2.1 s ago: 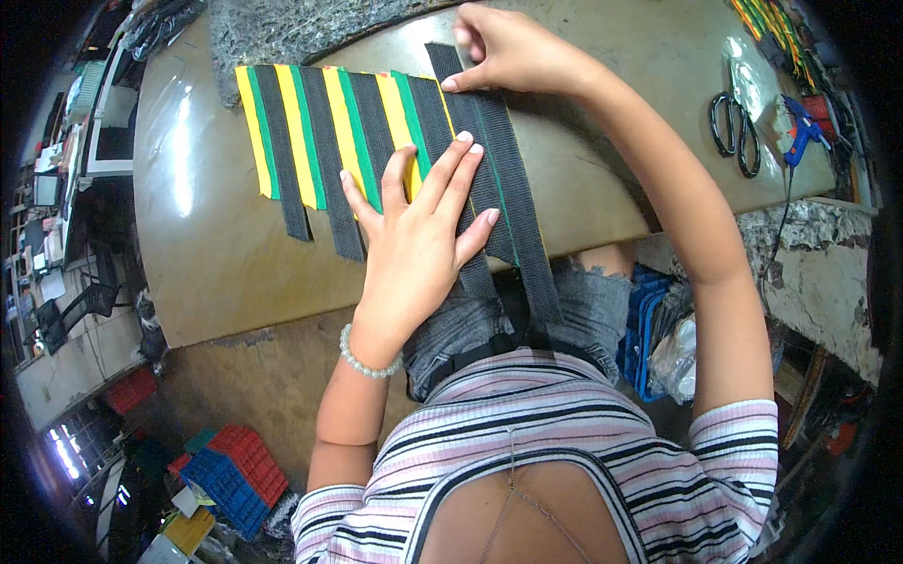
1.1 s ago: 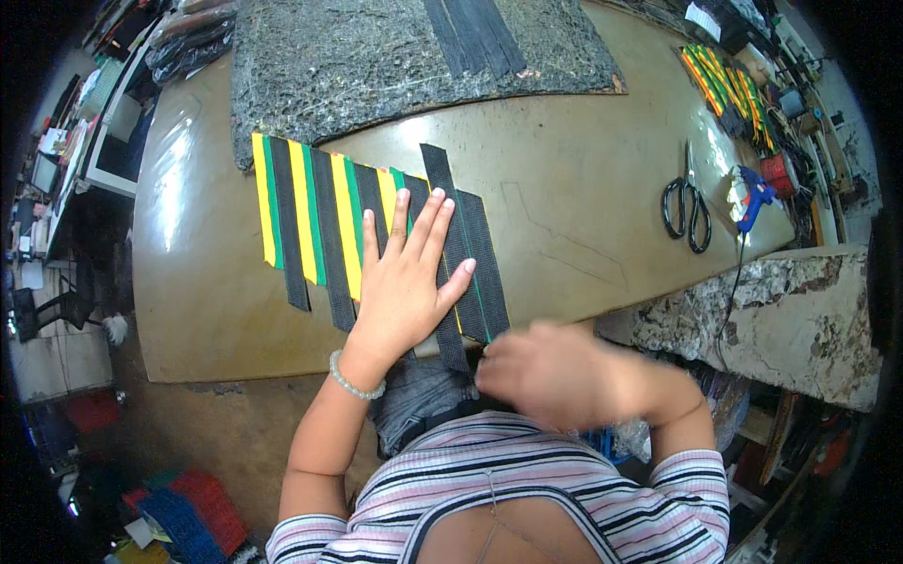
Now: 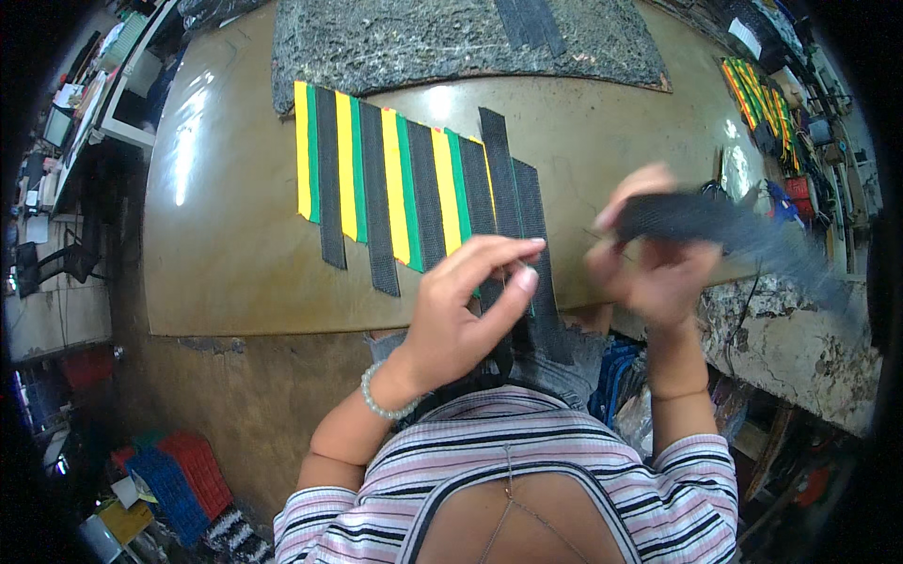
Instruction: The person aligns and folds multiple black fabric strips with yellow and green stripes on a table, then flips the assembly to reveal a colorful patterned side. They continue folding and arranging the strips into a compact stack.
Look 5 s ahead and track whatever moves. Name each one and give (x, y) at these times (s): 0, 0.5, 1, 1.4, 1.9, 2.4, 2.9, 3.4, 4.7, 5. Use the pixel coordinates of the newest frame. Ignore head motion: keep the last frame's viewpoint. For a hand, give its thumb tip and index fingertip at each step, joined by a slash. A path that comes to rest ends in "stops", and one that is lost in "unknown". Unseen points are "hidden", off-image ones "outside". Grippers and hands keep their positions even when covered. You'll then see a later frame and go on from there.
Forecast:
black webbing strip: (734, 228) (479, 363) (518, 236) (513, 244) (512, 249) (505, 251) (505, 251) (457, 191) (454, 200) (455, 204)
left hand: (526, 280)/(529, 255) (478, 330)/(478, 297) (446, 304)/(442, 289) (450, 308)/(439, 292) (454, 315)/(461, 289) (455, 317)/(464, 293) (453, 320)/(466, 291) (452, 322)/(467, 294) (454, 322)/(467, 290) (455, 285)/(470, 259)
right hand: (593, 247)/(602, 209) (512, 302)/(494, 288) (463, 260)/(455, 240) (464, 268)/(459, 248) (464, 263)/(464, 247) (477, 247)/(459, 247) (471, 257)/(461, 246) (452, 181)/(478, 181) (444, 185)/(460, 168) (443, 188)/(461, 168)

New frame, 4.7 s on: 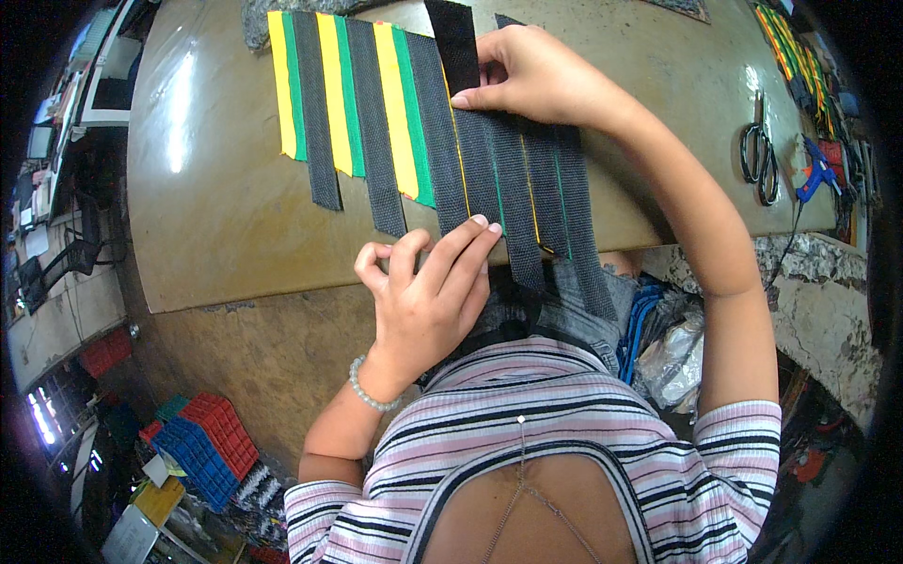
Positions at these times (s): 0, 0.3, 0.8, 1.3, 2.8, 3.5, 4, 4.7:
black webbing strip: (470, 120) (471, 124) (466, 113) (465, 118) (499, 123) (466, 52) stops
black webbing strip: hidden hidden hidden hidden outside (637, 248) (559, 174) (495, 175)
left hand: (475, 265)/(490, 228) (475, 221)/(492, 190) (477, 219)/(473, 144) (477, 222)/(474, 148) (508, 176)/(494, 92) (586, 251)/(588, 187) (451, 227)/(442, 202) (430, 224)/(438, 198)
right hand: (455, 105)/(474, 86) (454, 108)/(476, 85) (437, 52)/(457, 48) (444, 56)/(462, 51) outside (590, 271)/(596, 215) (503, 177)/(489, 162) (449, 166)/(447, 156)

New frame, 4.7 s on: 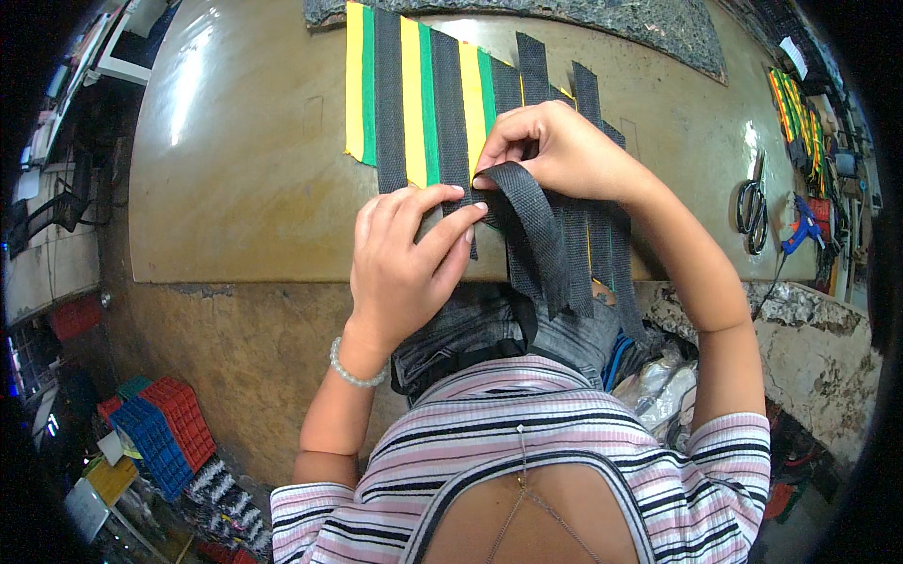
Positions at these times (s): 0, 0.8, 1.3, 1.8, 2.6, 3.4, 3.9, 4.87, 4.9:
black webbing strip: (529, 197) (534, 192) (535, 193) (534, 197) (534, 188) (533, 190) (487, 113) (481, 119) (481, 118)
left hand: (459, 234)/(473, 210) (456, 242)/(477, 220) (455, 240)/(471, 222) (469, 254)/(490, 217) (466, 249)/(484, 218) (469, 252)/(492, 229) stops
right hand: (487, 181)/(484, 171) (487, 188)/(487, 175) (487, 191)/(486, 179) (484, 187)/(483, 175) (488, 184)/(483, 175) (487, 185)/(486, 176) (469, 94)/(498, 98) (462, 95)/(491, 90) (462, 95)/(491, 90)

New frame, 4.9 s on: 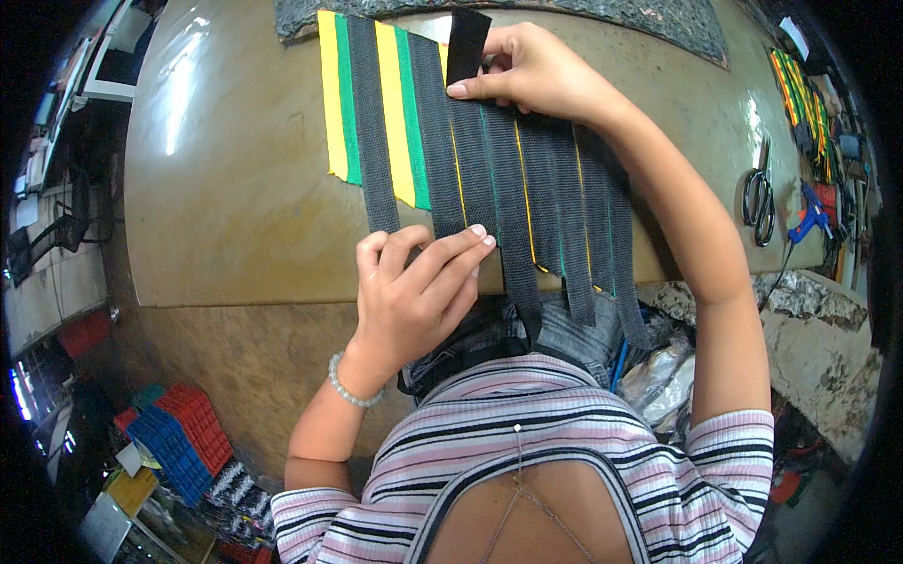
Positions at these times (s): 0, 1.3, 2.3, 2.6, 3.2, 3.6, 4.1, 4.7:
black webbing strip: hidden hidden outside outside outside outside (578, 107) (495, 98)
left hand: (466, 268)/(485, 240) (464, 207)/(473, 123) (470, 204)/(465, 116) (466, 210)/(466, 125) unknown
right hand: (448, 99)/(480, 90) (437, 60)/(475, 56) (454, 85)/(456, 77) (473, 39)/(464, 31) outside unknown

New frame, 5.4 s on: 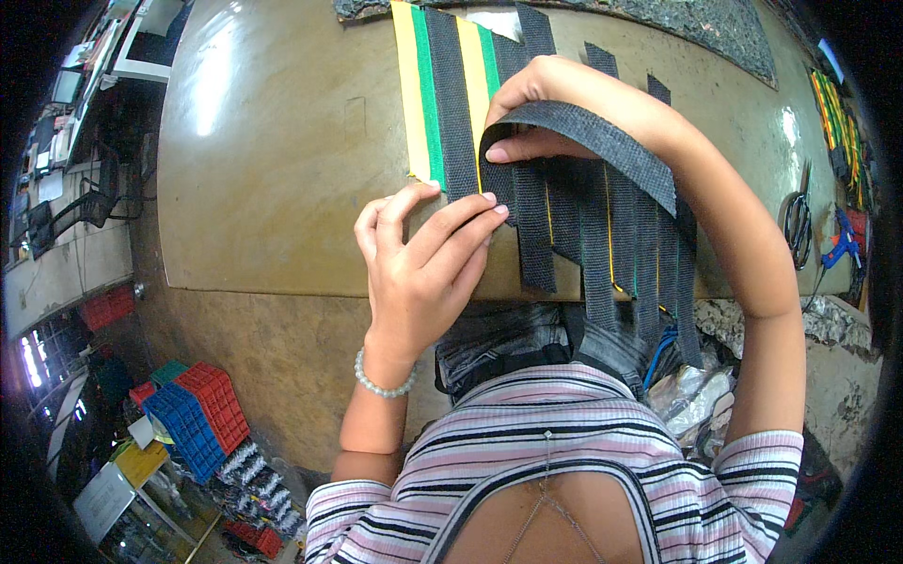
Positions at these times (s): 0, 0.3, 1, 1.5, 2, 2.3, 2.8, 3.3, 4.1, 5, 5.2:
black webbing strip: (571, 117) (567, 123) (509, 103) (484, 94) (485, 96) (486, 98) (484, 100) (481, 99) (483, 104) (488, 128) (475, 143)
left hand: (476, 237)/(497, 213) (476, 241)/(501, 218) (478, 243)/(497, 218) (481, 251)/(504, 220) (483, 251)/(505, 217) (488, 236)/(508, 195) (483, 214)/(486, 120) (488, 205)/(491, 123) (493, 201)/(490, 121) (500, 137)/(487, 65) (492, 171)/(487, 121)
right hand: (492, 148)/(497, 134) (499, 156)/(508, 142) (479, 123)/(475, 111) (466, 55)/(495, 48) (462, 59)/(487, 47) (461, 57)/(486, 45) (467, 41)/(492, 45) (462, 39)/(473, 33) (476, 52)/(480, 45) outside outside

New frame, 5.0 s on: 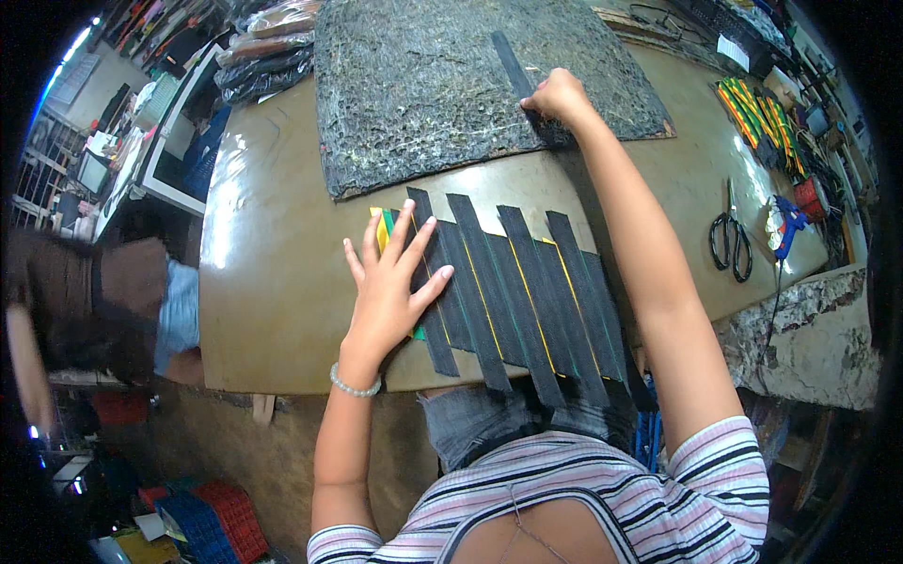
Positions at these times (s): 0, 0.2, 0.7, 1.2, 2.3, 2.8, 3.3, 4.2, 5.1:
black webbing strip: (518, 78) (512, 65) (359, 230) (412, 295) (387, 259) (390, 258) (395, 257) (397, 260) (391, 251)
left hand: (447, 274)/(430, 223) (438, 298)/(431, 266) (383, 271)/(357, 237) (399, 333)/(392, 317) (417, 346)/(416, 327) (414, 342)/(416, 326) (417, 343)/(419, 330) (414, 327)/(415, 304) (424, 318)/(409, 263)
right hand: (519, 102)/(537, 100) (511, 55)/(516, 61) (343, 251)/(332, 223) (410, 297)/(403, 295) (387, 262)/(406, 260) (388, 259)/(408, 257) (396, 237)/(411, 225) (388, 243)/(405, 226) (383, 216)/(402, 206)

